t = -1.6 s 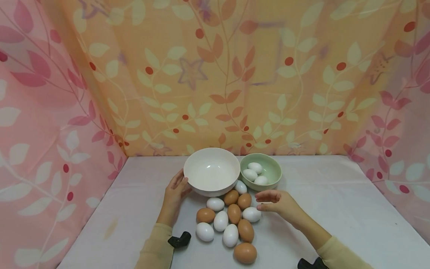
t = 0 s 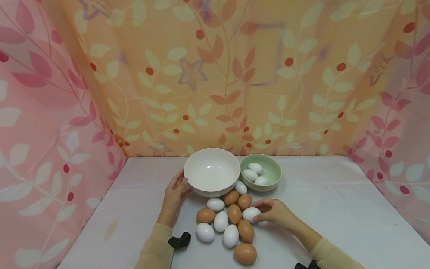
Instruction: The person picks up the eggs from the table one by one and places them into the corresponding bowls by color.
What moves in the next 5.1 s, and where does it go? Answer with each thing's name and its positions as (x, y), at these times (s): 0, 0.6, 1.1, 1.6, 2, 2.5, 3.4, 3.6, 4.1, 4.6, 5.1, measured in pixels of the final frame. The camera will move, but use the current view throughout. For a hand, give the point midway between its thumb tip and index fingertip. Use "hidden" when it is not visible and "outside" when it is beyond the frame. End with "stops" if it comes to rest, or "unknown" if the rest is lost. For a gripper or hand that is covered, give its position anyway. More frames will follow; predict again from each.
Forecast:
white egg: (251, 214) (251, 215) (256, 207) (260, 190) (257, 183) (259, 174) (255, 165) (255, 165) (254, 165) (252, 165) (250, 164)
right hand: (252, 214) (251, 214) (256, 206) (260, 189) (258, 180) (259, 171) (256, 164) (255, 163) stops

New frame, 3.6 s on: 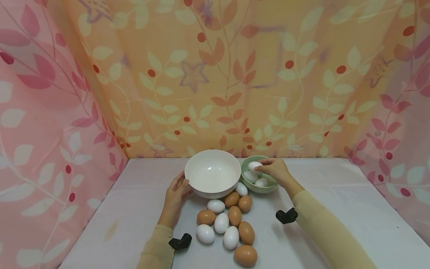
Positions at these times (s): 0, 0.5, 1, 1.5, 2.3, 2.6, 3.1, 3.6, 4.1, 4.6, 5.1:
right hand: (256, 165) (255, 165) (253, 164) (253, 165) (254, 169) (255, 175) (256, 189) (252, 206) (252, 217) (250, 228) (247, 231)

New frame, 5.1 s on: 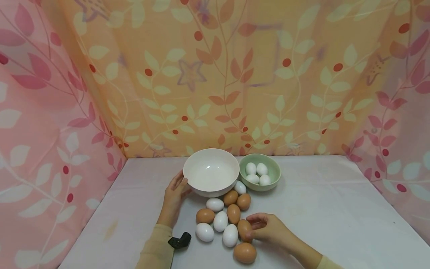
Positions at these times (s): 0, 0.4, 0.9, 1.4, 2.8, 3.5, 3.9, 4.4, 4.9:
brown egg: (245, 230) (244, 230) (244, 229) (245, 227) (218, 176) (210, 168) (207, 168) (206, 170) (204, 174)
right hand: (246, 229) (243, 229) (242, 230) (244, 226) (215, 174) (207, 165) (204, 166) (202, 168) (201, 173)

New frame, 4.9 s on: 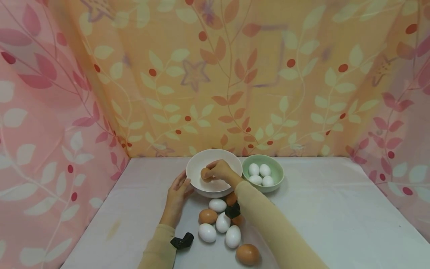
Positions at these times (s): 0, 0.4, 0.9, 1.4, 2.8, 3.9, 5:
right hand: (203, 173) (203, 177) (203, 179) (205, 173) (245, 222) (250, 249) (248, 254)

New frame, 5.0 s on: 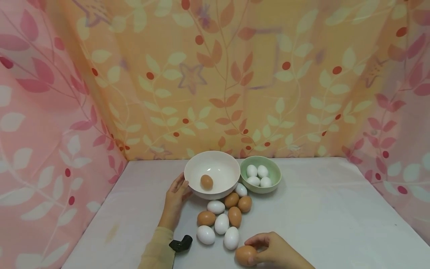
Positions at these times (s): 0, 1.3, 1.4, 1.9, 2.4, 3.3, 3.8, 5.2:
brown egg: (246, 256) (240, 204) (238, 201) (230, 189) (222, 175) (215, 168) (210, 166) (212, 174)
right hand: (247, 255) (241, 202) (240, 198) (231, 185) (223, 172) (214, 165) (210, 164) (211, 172)

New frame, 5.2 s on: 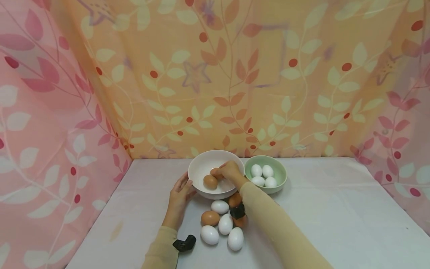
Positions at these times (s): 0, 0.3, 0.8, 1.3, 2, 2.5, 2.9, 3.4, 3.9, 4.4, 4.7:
right hand: (215, 172) (216, 171) (221, 170) (236, 189) (245, 211) (244, 221) (241, 226) (240, 231) (238, 237) (231, 243) (230, 244)

